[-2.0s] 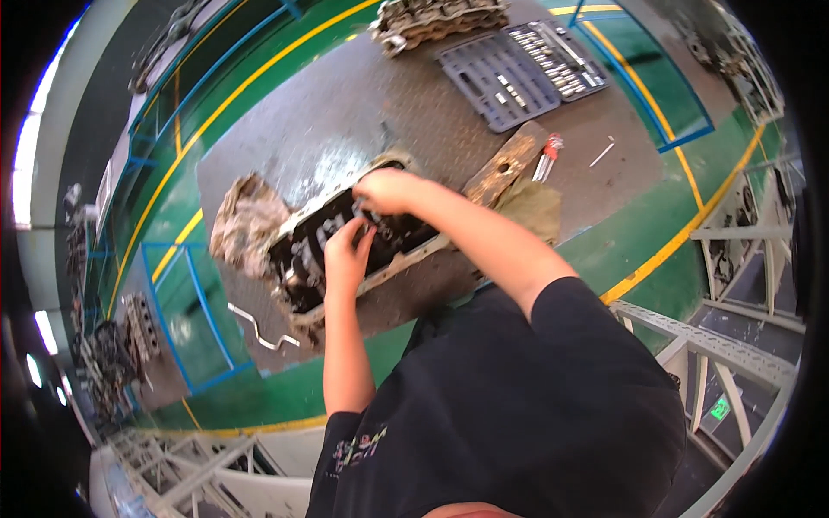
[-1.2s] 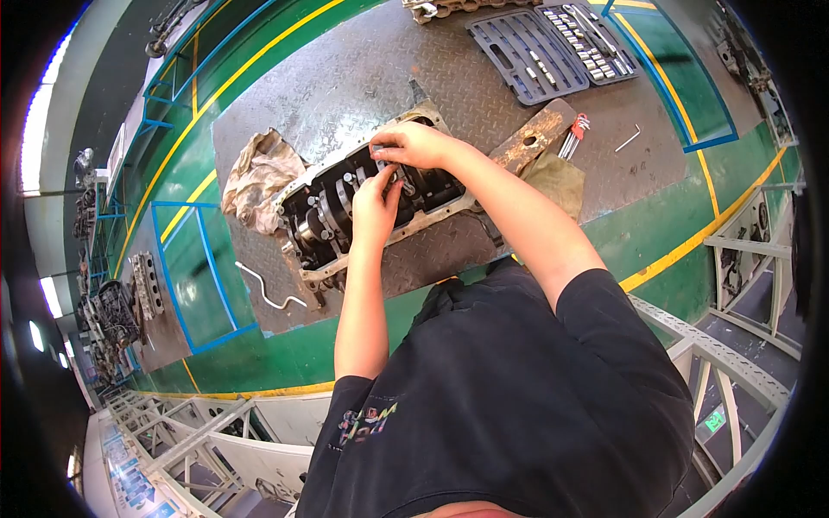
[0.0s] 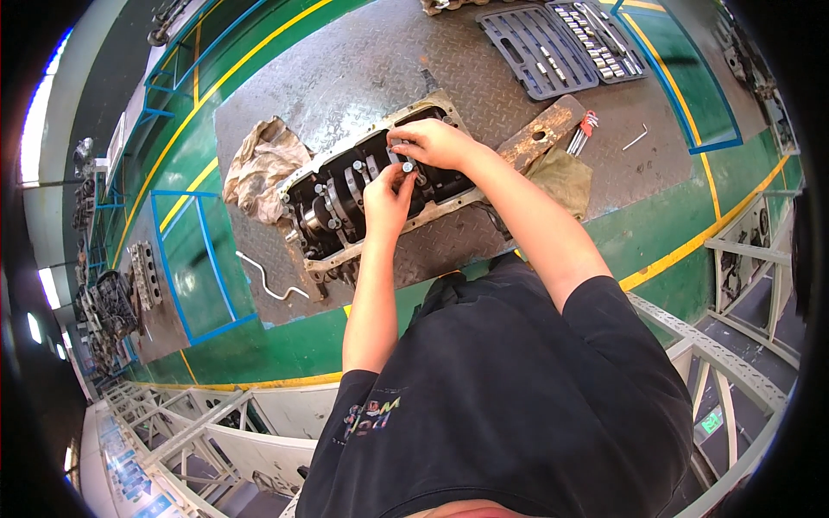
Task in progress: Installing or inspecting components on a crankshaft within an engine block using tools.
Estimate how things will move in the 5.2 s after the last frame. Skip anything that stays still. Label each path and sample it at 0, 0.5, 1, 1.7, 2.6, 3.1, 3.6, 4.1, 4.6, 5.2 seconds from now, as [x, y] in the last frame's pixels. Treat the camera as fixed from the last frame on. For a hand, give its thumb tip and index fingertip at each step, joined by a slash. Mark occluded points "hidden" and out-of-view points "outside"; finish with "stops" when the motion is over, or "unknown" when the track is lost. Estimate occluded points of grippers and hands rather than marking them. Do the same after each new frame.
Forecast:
long steel hex-head bolt: [395, 142] [402, 139] [404, 146] [417, 145] [411, 134] [413, 136] [410, 138] [414, 140] [403, 144] [412, 142]
long steel hex-head bolt: [408, 167] [412, 164] [414, 169] [427, 169] [432, 161] [434, 161] [433, 165] [433, 164] [416, 166] [426, 165]
left hand: [414, 174]/[405, 168] [412, 178]/[404, 170] [380, 196]/[368, 181] [392, 204]/[372, 188] [397, 202]/[378, 188] [396, 201]/[378, 187] [396, 202]/[377, 188] [394, 201]/[375, 186] [394, 181]/[366, 172] [392, 192]/[373, 173]
right hand: [396, 150]/[390, 138] [407, 189]/[391, 127] [400, 162]/[400, 142] [414, 163]/[406, 147] [421, 165]/[401, 129] [424, 165]/[403, 132] [421, 166]/[402, 132] [423, 169]/[406, 141] [407, 173]/[398, 146] [415, 172]/[404, 145]

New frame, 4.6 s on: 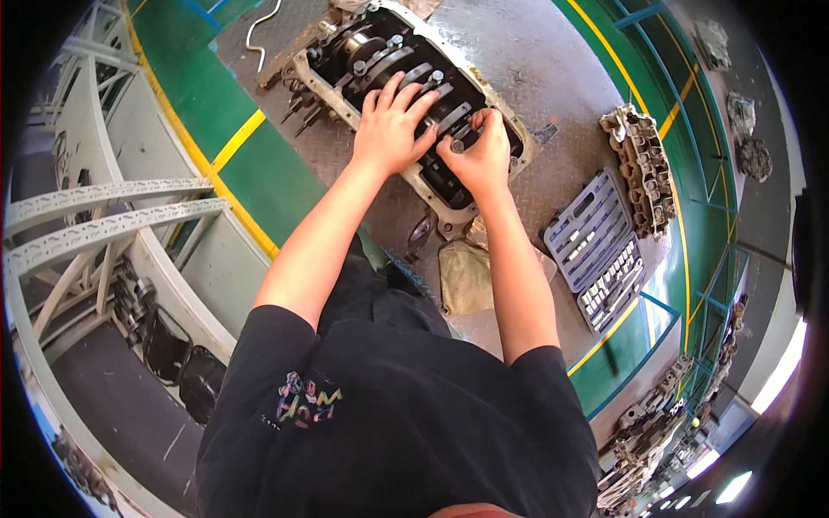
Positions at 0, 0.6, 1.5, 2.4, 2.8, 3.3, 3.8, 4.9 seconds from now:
long steel hex-head bolt: [479, 127] [485, 136] [487, 127] [526, 118] [545, 113] [488, 126] [481, 128] hidden
long steel hex-head bolt: [457, 146] [462, 156] [468, 153] [456, 159] [519, 141] [463, 152] [462, 150] hidden
left hand: [432, 126]/[435, 93] [420, 127]/[437, 101] [426, 130]/[441, 101] [415, 131]/[430, 101] [419, 131]/[437, 101] [425, 134]/[436, 103] [425, 133]/[432, 103] [416, 127]/[425, 98]
right hand: [447, 137]/[476, 122] [451, 146]/[479, 128] [456, 144]/[485, 118] [451, 149]/[479, 120] [499, 130]/[546, 117] [448, 143]/[483, 121] [446, 151]/[486, 108] [477, 201]/[513, 158]

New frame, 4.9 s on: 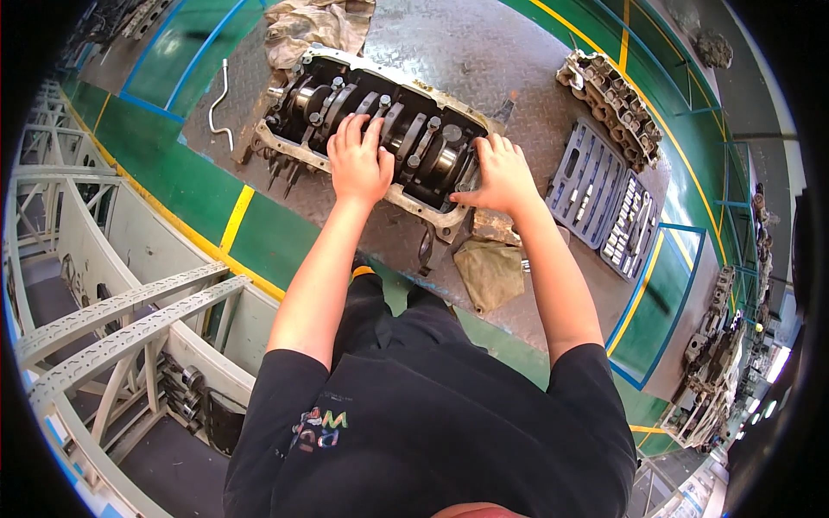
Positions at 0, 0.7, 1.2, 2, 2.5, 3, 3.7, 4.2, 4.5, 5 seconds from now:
long steel hex-head bolt: hidden hidden [462, 166] [469, 167] [467, 166] [474, 166] [489, 170] [479, 178] stops
left hand: [381, 148]/[379, 119] [458, 193]/[463, 181] [464, 174]/[464, 159] [465, 178]/[472, 167] [454, 175]/[455, 166] [374, 148]/[369, 136] [365, 126]/[345, 116] [463, 195]/[460, 179] [458, 196]/[458, 183] [454, 192]/[451, 176]
right hand: [462, 193]/[479, 141] [479, 150]/[478, 137] [475, 149]/[474, 134] [472, 150]/[471, 136] [449, 173]/[470, 146] [457, 159]/[472, 149] [475, 162]/[482, 153] [464, 173]/[476, 143] stops

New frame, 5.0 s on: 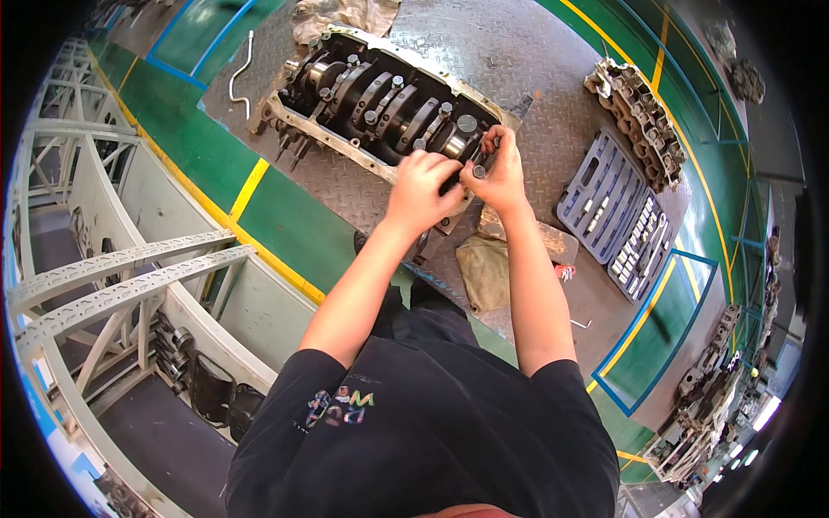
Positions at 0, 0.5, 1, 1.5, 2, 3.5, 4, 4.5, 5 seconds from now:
long steel hex-head bolt: [494, 142] [498, 147] [504, 146] [504, 142] [510, 144] [499, 172] [489, 170] [477, 151] [473, 136]
long steel hex-head bolt: [479, 171] [479, 177] [488, 174] [492, 174] [493, 175] [479, 175] [472, 177] [458, 177] [453, 165]
left hand: [458, 182]/[456, 165] [420, 168]/[414, 171] [424, 168]/[416, 171] [426, 170]/[417, 174] [424, 172]/[417, 174] [392, 167]/[383, 112] [393, 160]/[384, 103] [399, 138]/[384, 97] [392, 126]/[383, 89]
right hand: [465, 164]/[486, 137] [466, 167]/[488, 140] [477, 166]/[496, 140] [479, 166]/[503, 141] [479, 167]/[509, 144] [472, 179]/[493, 156] [466, 178]/[484, 152] [452, 168]/[486, 133] [450, 159]/[475, 131]

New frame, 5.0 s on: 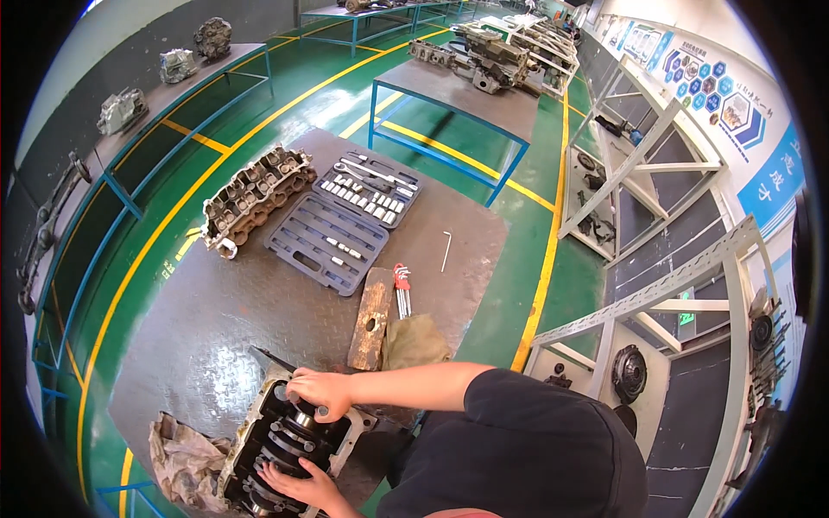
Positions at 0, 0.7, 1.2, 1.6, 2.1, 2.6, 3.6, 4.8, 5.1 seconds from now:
long steel hex-head bolt: [294, 396] [295, 391] [297, 387] [290, 390] [298, 390] [296, 386] [292, 379] [285, 379] [284, 374]
long steel hex-head bolt: [321, 412] [324, 405] [324, 402] [318, 407] [325, 405] [314, 420] [323, 393] [319, 388] [318, 384]
left hand: [297, 458]/[268, 464] [294, 459]/[270, 463] [291, 460]/[270, 460] [288, 462]/[269, 461] [295, 466]/[279, 465] [297, 462]/[271, 469] [310, 440]/[264, 456] [312, 434]/[265, 455] [305, 435]/[257, 456]
right hand: [317, 413]/[289, 396] [318, 411]/[293, 394] [321, 408]/[292, 387] [310, 409]/[285, 387] [320, 411]/[295, 392] [319, 425]/[292, 407] [323, 404]/[295, 390] [315, 397]/[290, 391] [315, 395]/[288, 386]

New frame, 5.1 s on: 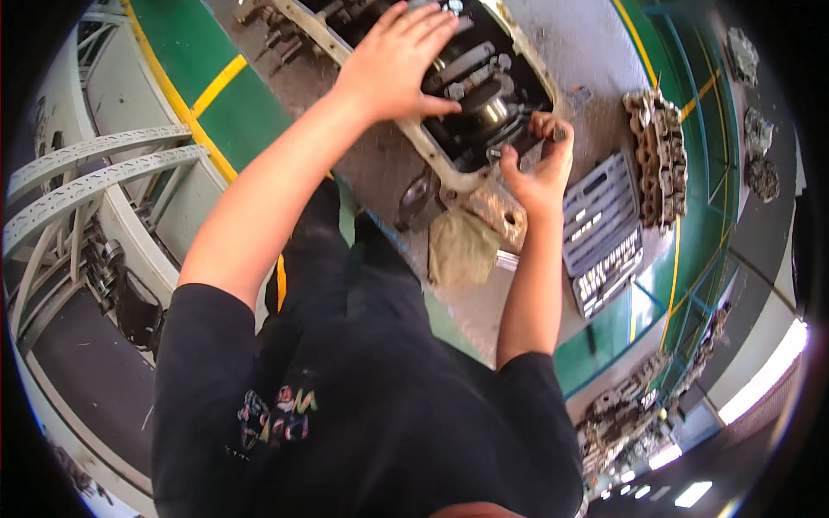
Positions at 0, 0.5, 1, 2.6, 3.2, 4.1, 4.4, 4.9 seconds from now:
long steel hex-head bolt: [558, 133] [560, 145] [566, 150] [533, 134] [521, 128] [535, 131] [545, 128] hidden
long steel hex-head bolt: [522, 164] [525, 177] [532, 180] [494, 160] [491, 151] [509, 173] [522, 170] [517, 173]
left hand: [453, 98]/[459, 17] [456, 106]/[462, 29] [465, 114]/[471, 33] [477, 156]/[543, 120] [506, 144]/[545, 131] [507, 152]/[546, 131] [526, 165]/[545, 120] [506, 161]/[551, 159]
right hand: [506, 149]/[540, 127] [508, 160]/[543, 139] [514, 162]/[548, 144] [480, 154]/[539, 131] [481, 291]/[486, 289] [421, 221]/[433, 215] [437, 215]/[454, 205] [474, 180]/[532, 139]

